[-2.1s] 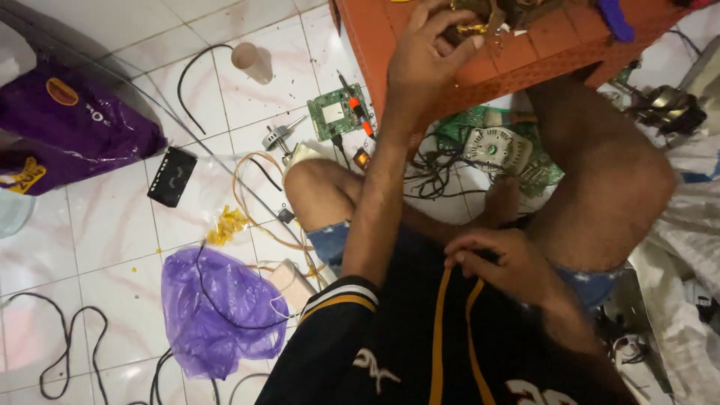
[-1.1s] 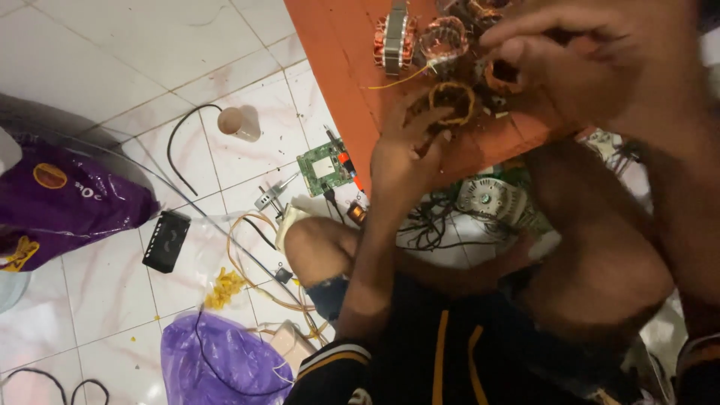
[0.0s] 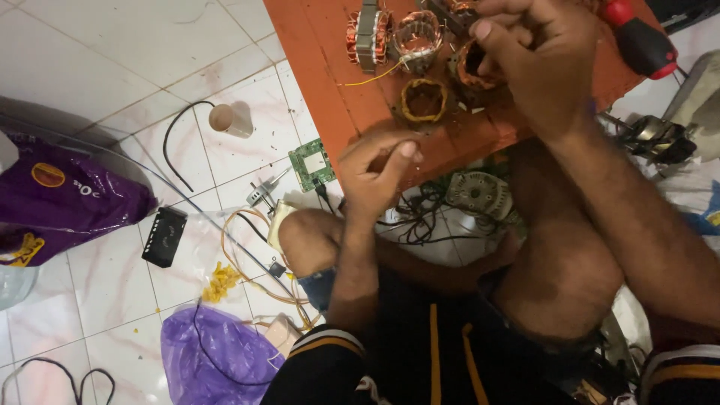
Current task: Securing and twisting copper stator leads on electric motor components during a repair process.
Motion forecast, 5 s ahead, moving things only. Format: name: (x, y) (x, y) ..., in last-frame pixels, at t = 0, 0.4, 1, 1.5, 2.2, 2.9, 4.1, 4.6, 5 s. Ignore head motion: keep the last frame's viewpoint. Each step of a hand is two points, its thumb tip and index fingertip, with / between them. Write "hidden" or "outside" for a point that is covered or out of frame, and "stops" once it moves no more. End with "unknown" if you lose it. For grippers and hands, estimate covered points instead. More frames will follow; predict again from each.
thin copper wire strand: hidden (424, 96) (416, 66) (425, 71) (423, 71) (402, 65) (393, 70) stops
left hand: (412, 145)/(415, 137) (390, 118)/(391, 105) (385, 79)/(388, 64) (392, 73)/(398, 57) (411, 78)/(373, 12) (427, 145)/(422, 108) stops
right hand: (484, 29)/(482, 12) (454, 78)/(449, 70) (472, 95)/(454, 72) (464, 107)/(463, 91) (444, 75)/(442, 65) (443, 69)/(444, 60) (440, 80)/(440, 75) (441, 79)/(444, 76) (446, 83)/(444, 79)

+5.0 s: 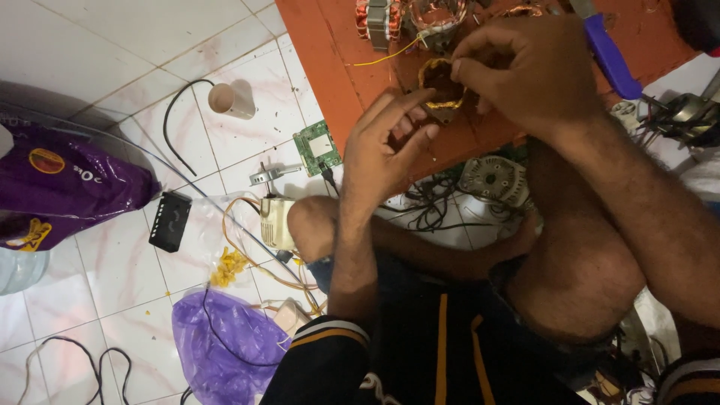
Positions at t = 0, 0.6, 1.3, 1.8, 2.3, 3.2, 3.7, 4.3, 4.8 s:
thin copper wire strand: (407, 49) (409, 53) hidden hidden hidden hidden hidden (463, 120) (451, 124)
left hand: (435, 132)/(431, 96) (434, 131)/(430, 95) (423, 138)/(409, 111) (460, 135)/(444, 124) (454, 131)/(453, 122) (467, 268)/(458, 264) (465, 276)/(446, 269) (455, 129)/(446, 115) (451, 144)/(445, 130)
right hand: (464, 64)/(462, 59) (462, 68)/(462, 62) (463, 84)/(455, 72) (458, 90)/(457, 86) (466, 92)/(460, 90) (462, 97)/(454, 86) (472, 90)/(452, 81) (500, 142)/(483, 124) (461, 145)/(472, 163)

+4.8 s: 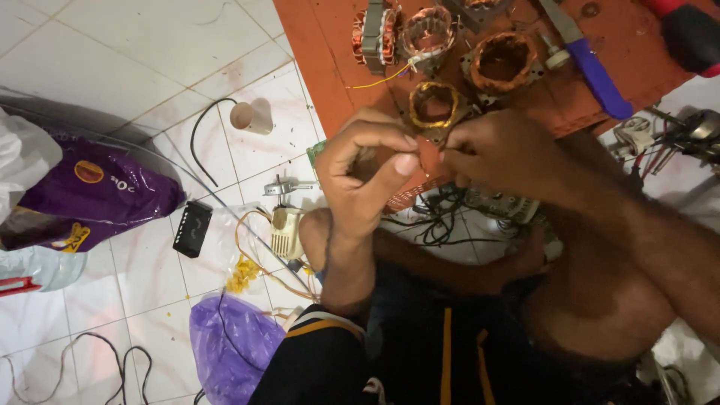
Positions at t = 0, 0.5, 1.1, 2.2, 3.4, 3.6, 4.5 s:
thin copper wire strand: (429, 142) (434, 127) (442, 131) (439, 139) hidden hidden hidden
left hand: (416, 161)/(412, 148) (423, 126)/(424, 115) (436, 125)/(443, 115) (437, 124)/(442, 116) (440, 126)/(441, 112) (438, 125)/(438, 114) (432, 125)/(432, 116)
right hand: (445, 161)/(457, 178) (457, 149)/(456, 171) (452, 146)/(466, 167) (461, 170)/(458, 177) (627, 195)/(649, 215) (609, 192)/(607, 171) (523, 139)/(528, 127)

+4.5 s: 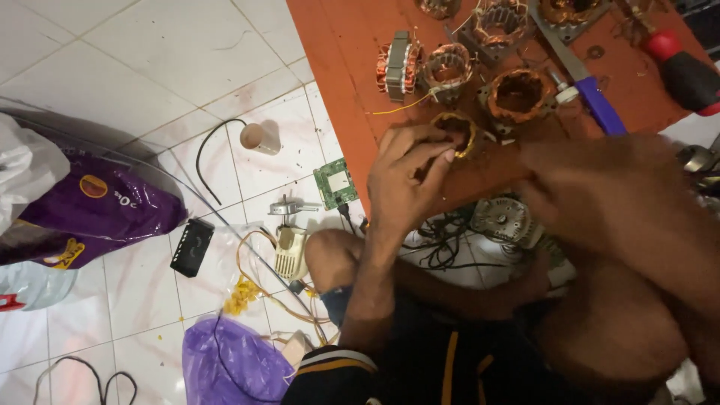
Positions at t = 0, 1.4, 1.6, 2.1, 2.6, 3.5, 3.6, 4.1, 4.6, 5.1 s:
left hand: (452, 154)/(452, 146) (450, 160)/(452, 146) (449, 161)/(450, 148) (449, 164)/(453, 154) (455, 163)/(458, 153) (463, 179)/(467, 165) (458, 172)/(468, 158) (450, 167)/(458, 146) (453, 170)/(457, 150) (463, 177)/(455, 151)
right hand: (539, 170)/(544, 158) (507, 75)/(505, 43) (585, 42)/(604, 16) (517, 119)/(523, 65) (531, 128)/(518, 120) (714, 25)/(688, 42) (710, 24)/(685, 45) (636, 60)/(651, 42) (534, 112)/(527, 113) (483, 169)/(473, 165)

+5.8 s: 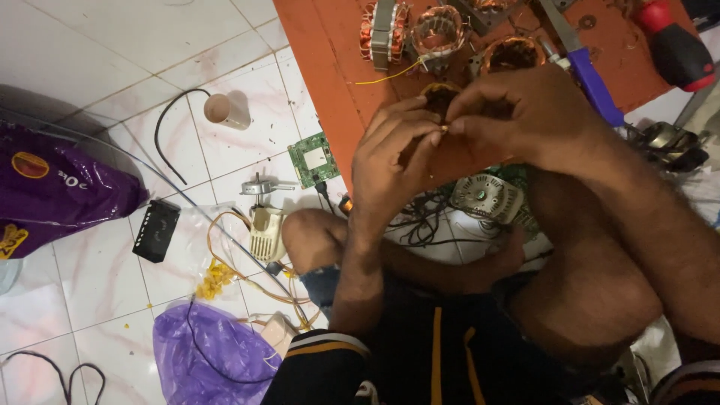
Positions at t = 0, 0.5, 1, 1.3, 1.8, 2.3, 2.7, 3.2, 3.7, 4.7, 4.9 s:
thin copper wire strand: hidden hidden (449, 110) (451, 125) (453, 148) (448, 155) (449, 161) (443, 170) (448, 170) hidden hidden
right hand: (462, 130)/(456, 121) (464, 123)/(463, 111) (473, 103)/(464, 95) (472, 103)/(463, 93) (467, 97)/(456, 97) (469, 99)/(452, 102) (471, 93)/(453, 94) (454, 108)/(439, 109) (439, 119)/(434, 108) (456, 99)/(454, 95) (451, 101)/(449, 99)

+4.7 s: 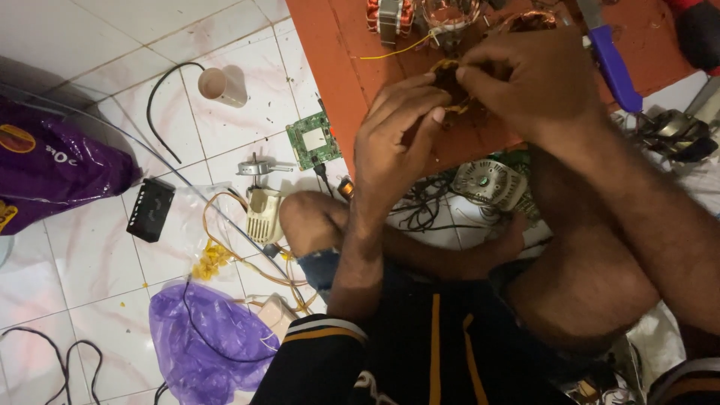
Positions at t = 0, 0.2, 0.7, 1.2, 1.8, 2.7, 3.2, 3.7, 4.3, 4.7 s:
small stator with yellow-wrapped coil: (450, 85) (451, 86) (452, 84) (453, 83) (463, 74) (455, 85) (465, 90) (476, 89) (471, 84) (470, 87)
left hand: (445, 114)/(445, 103) (447, 114)/(448, 102) (448, 113)/(449, 101) (447, 116)/(450, 102) (467, 102)/(463, 75) (466, 64)/(463, 62) (467, 77)/(464, 73) (475, 74)/(462, 89) (464, 74)/(456, 91) (454, 91)/(478, 73)
right hand: (469, 71)/(467, 67) (464, 73)/(461, 71) (468, 89)/(461, 85) (469, 100)/(461, 92) (471, 101)/(478, 98) (476, 100)/(486, 98) (464, 142)/(461, 141) (461, 202)/(462, 202) (457, 215)/(461, 211) (489, 222)/(474, 220)

